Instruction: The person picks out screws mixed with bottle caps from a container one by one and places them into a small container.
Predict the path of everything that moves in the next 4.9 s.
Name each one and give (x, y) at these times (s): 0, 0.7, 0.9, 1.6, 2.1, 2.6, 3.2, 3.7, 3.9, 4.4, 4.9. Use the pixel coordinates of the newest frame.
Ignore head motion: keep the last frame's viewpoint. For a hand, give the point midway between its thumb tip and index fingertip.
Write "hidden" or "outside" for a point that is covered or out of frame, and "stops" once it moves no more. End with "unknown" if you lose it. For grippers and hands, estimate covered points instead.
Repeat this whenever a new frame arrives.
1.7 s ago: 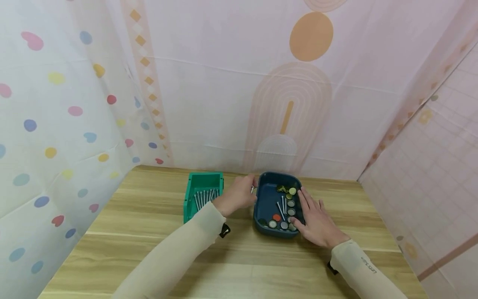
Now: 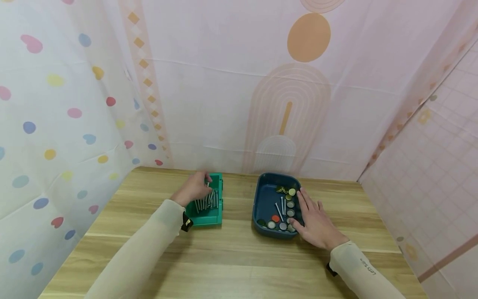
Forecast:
left hand: (201, 185) (202, 190) (202, 189) (207, 181) (217, 177) (235, 183) (258, 191) (270, 195) (271, 198) (272, 206) (270, 205)

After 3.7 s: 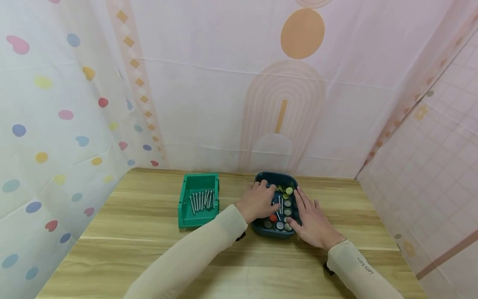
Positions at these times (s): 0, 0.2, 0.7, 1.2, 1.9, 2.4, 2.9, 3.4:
long silver screw: (277, 214) (277, 214) hidden hidden hidden hidden hidden (260, 192)
left hand: (266, 195) (268, 198) (269, 206) (268, 204) (266, 202) (266, 197) (259, 199) (252, 195)

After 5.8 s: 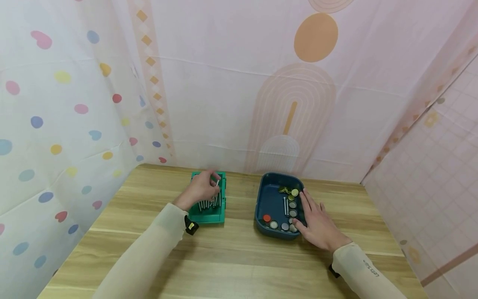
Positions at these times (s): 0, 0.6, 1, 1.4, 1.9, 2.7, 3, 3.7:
left hand: (209, 184) (205, 187) (203, 187) (201, 188) (207, 182) (242, 183) (259, 189) (274, 198)

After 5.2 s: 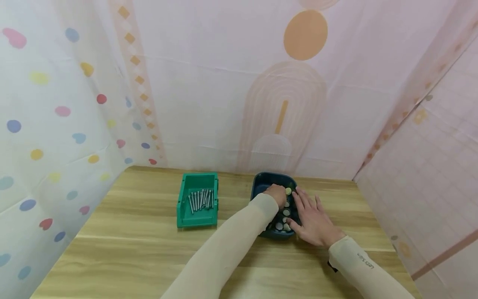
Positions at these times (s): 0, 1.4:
left hand: (269, 203) (260, 198)

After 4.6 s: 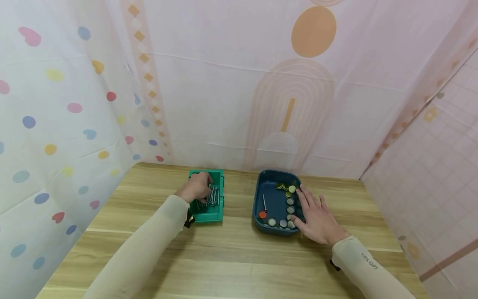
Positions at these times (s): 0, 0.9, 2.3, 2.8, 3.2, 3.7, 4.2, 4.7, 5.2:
left hand: (200, 185) (212, 173) (266, 186) (266, 192) (266, 191) (265, 195) (263, 199) stops

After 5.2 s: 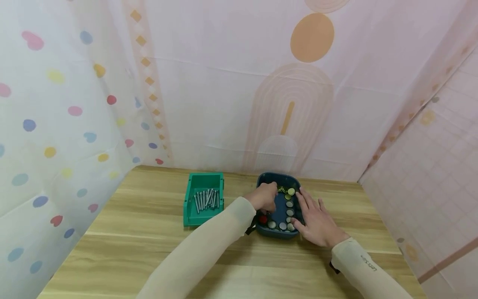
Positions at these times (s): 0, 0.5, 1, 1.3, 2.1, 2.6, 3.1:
long silver screw: hidden (273, 196) (264, 194) (256, 193) (225, 188) (214, 192) (210, 193)
left hand: (264, 201) (264, 197) (254, 194) (247, 194) (216, 189) (205, 192) (201, 193)

